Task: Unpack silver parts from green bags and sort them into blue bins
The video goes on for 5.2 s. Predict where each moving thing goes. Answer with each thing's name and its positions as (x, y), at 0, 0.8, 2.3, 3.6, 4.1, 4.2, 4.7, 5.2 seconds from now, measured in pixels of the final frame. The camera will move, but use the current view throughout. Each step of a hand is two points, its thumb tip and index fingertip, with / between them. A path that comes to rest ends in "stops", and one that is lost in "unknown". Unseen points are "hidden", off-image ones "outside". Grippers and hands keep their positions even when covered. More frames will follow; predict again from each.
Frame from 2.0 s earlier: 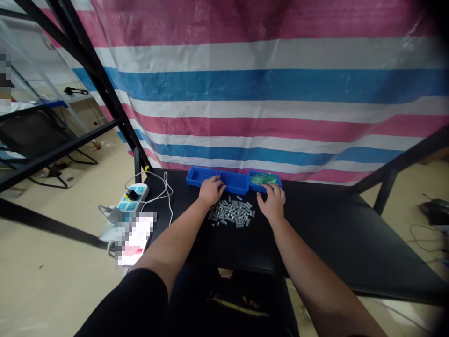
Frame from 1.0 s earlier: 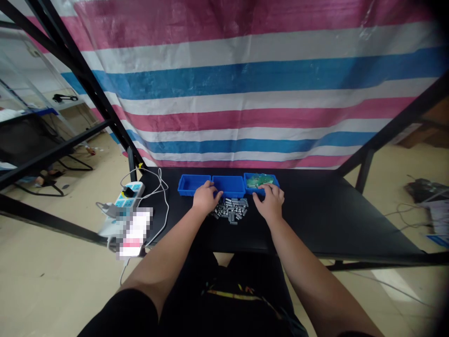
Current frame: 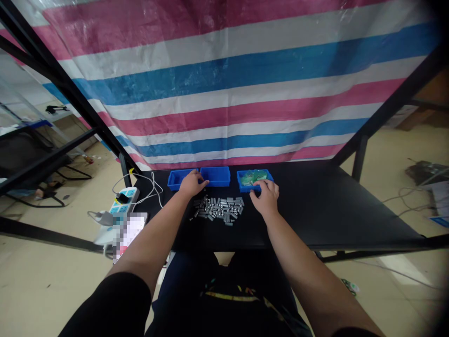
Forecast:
blue plastic bin: (183, 180) (180, 191) (193, 183) stops
blue plastic bin: (215, 176) (215, 187) (226, 182) stops
left hand: (208, 181)/(204, 182) (208, 194)/(204, 195) (204, 192)/(211, 187) (209, 199)/(210, 198) (210, 194)/(211, 181) (215, 193)/(215, 179) (217, 189)/(217, 186) (217, 190)/(217, 189)

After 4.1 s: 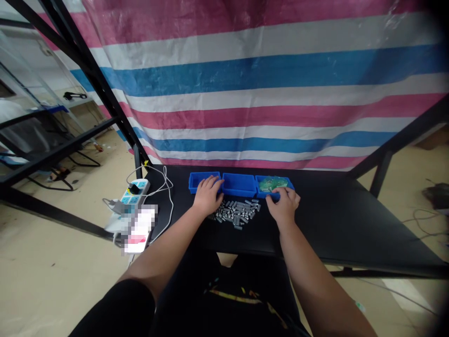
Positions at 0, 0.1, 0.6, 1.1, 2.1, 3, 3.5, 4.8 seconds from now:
left hand: (222, 194)/(224, 181) (227, 194)/(228, 179) (229, 190)/(228, 187) (229, 191)/(228, 189) (228, 195)/(229, 190) (206, 205)/(209, 202) (235, 222)/(240, 217) (202, 209)/(204, 209)
right hand: (269, 195)/(273, 193) (269, 195)/(273, 193) (269, 195)/(272, 193) (269, 200)/(269, 194) (265, 203)/(264, 199) (258, 203)/(258, 204) (241, 217)/(240, 215) (249, 212)/(246, 212)

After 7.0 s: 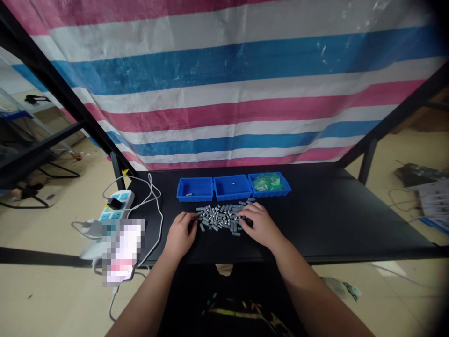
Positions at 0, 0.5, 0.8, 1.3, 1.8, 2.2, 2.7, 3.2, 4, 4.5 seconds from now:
right hand: (243, 219)/(237, 216) (241, 217)/(240, 221) (238, 208)/(239, 208) (246, 215)/(243, 214) (246, 220)/(245, 223) (240, 208)/(242, 208) (254, 210)/(249, 210) (250, 208)/(250, 209) (250, 209)/(244, 207) (242, 211)/(241, 214)

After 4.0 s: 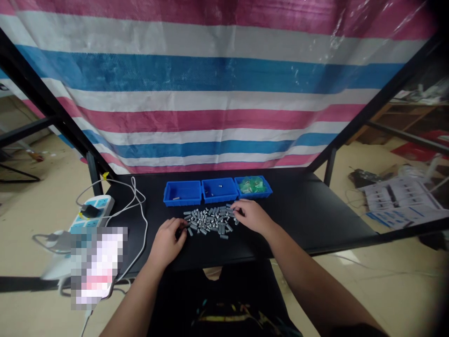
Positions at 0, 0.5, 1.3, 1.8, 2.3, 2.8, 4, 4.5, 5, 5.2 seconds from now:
right hand: (237, 211)/(231, 210) (229, 214)/(228, 217) (236, 217)/(235, 217) (233, 213)/(233, 214) (231, 221)/(228, 221) (231, 220)/(228, 221) (225, 203)/(223, 203) (224, 221)/(223, 224) (225, 212)/(224, 212) (222, 199)/(226, 194)

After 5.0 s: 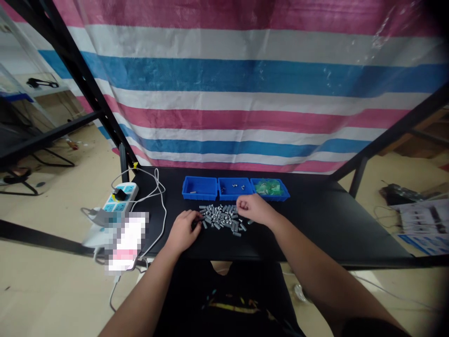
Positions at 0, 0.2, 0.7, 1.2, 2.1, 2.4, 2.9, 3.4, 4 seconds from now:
smartphone: (128, 242) (128, 242) (128, 242) (128, 242) (128, 247) (138, 275) (127, 287) (124, 288) (132, 277)
left hand: (199, 222)/(203, 219) (199, 223)/(202, 220) (180, 227)/(181, 222) (151, 237)/(135, 225) (116, 268)/(116, 265) (130, 266)/(147, 262) (127, 266)/(136, 267) (123, 261)/(132, 262) (134, 277)/(135, 258)
right hand: (240, 209)/(239, 210) (238, 197)/(242, 193) (245, 217)/(243, 216) (246, 216)/(245, 215) (250, 218)/(250, 218) stops

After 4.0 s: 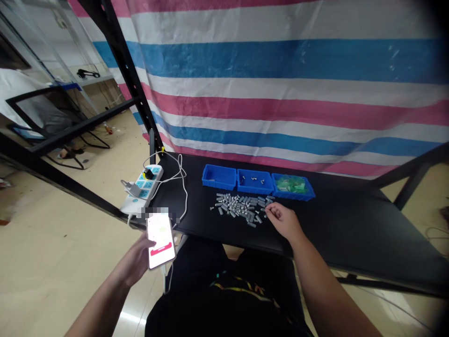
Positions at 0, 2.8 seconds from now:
right hand: (267, 211)/(267, 212) (259, 210)/(256, 212)

